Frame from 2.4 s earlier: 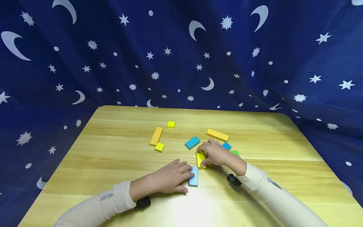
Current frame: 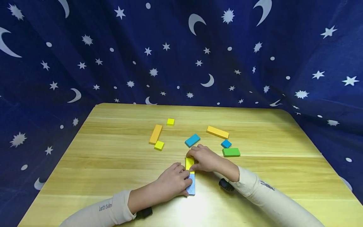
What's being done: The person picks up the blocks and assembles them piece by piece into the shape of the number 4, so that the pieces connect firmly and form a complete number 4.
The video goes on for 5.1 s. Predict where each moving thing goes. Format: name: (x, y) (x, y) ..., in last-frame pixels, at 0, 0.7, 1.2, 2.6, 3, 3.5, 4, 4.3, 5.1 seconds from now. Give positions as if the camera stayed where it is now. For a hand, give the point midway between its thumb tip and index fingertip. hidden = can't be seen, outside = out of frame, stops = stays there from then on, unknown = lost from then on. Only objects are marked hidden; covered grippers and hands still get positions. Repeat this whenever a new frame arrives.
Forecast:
small blue square block: (226, 144) (226, 144) (226, 144) (226, 144) (226, 144) (226, 143) (213, 146) (205, 148) (197, 151)
right hand: (192, 166) (194, 159) (194, 159) (193, 160) (197, 153) (229, 143) (216, 147) (208, 149) (203, 152)

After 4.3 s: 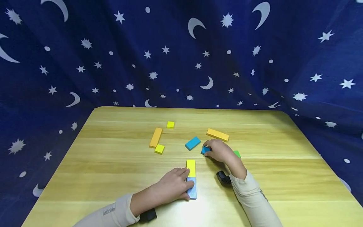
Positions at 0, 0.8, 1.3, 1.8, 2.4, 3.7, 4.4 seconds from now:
small blue square block: (205, 151) (198, 153) (192, 154) stops
left hand: (195, 196) (195, 196) (195, 195) (195, 194) (197, 186) (194, 181) (194, 182)
right hand: (209, 151) (204, 155) (198, 156) stops

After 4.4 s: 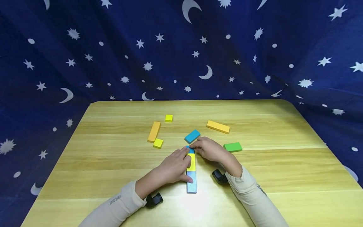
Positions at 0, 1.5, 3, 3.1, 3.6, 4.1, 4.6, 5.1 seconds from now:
green rectangular block: (233, 147) (230, 149) (201, 150) (201, 150) (201, 150) (201, 150) (201, 150) (197, 150)
right hand: (196, 150) (236, 151) (204, 153) (204, 153) (204, 153) (204, 152) (204, 149) (219, 128)

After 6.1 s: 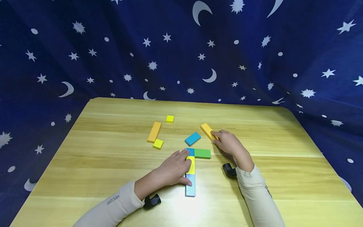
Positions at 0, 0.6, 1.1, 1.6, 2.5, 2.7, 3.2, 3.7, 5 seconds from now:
long orange block: (209, 132) (195, 136) (190, 136) stops
teal blue rectangular block: (193, 139) (185, 141) (178, 141) stops
right hand: (216, 138) (203, 140) (196, 141) (195, 142) (195, 143) (196, 143) (197, 143) (197, 142) (201, 153)

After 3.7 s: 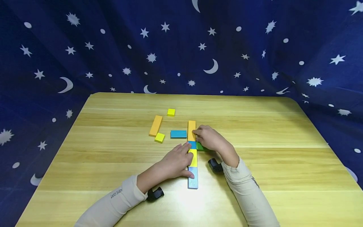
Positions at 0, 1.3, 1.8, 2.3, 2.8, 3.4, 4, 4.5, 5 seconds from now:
teal blue rectangular block: (179, 134) (179, 134) (179, 134) (179, 134) (179, 134) (180, 135) (181, 140) (181, 145) (181, 145)
left hand: (194, 174) (193, 173) (194, 173) (194, 172) (195, 170) (188, 140) (187, 153) (187, 158) (187, 158)
right hand: (199, 136) (203, 147) (197, 144) (195, 154) stops

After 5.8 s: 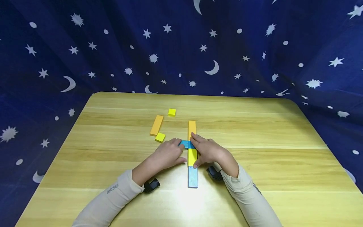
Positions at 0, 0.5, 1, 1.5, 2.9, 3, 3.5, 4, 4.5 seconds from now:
small yellow square block: (161, 137) (161, 137) (161, 137) hidden (163, 141) (164, 141) stops
left hand: (188, 156) (188, 156) (188, 155) (178, 145) (166, 142) (167, 143) (170, 143) (170, 143) (172, 139)

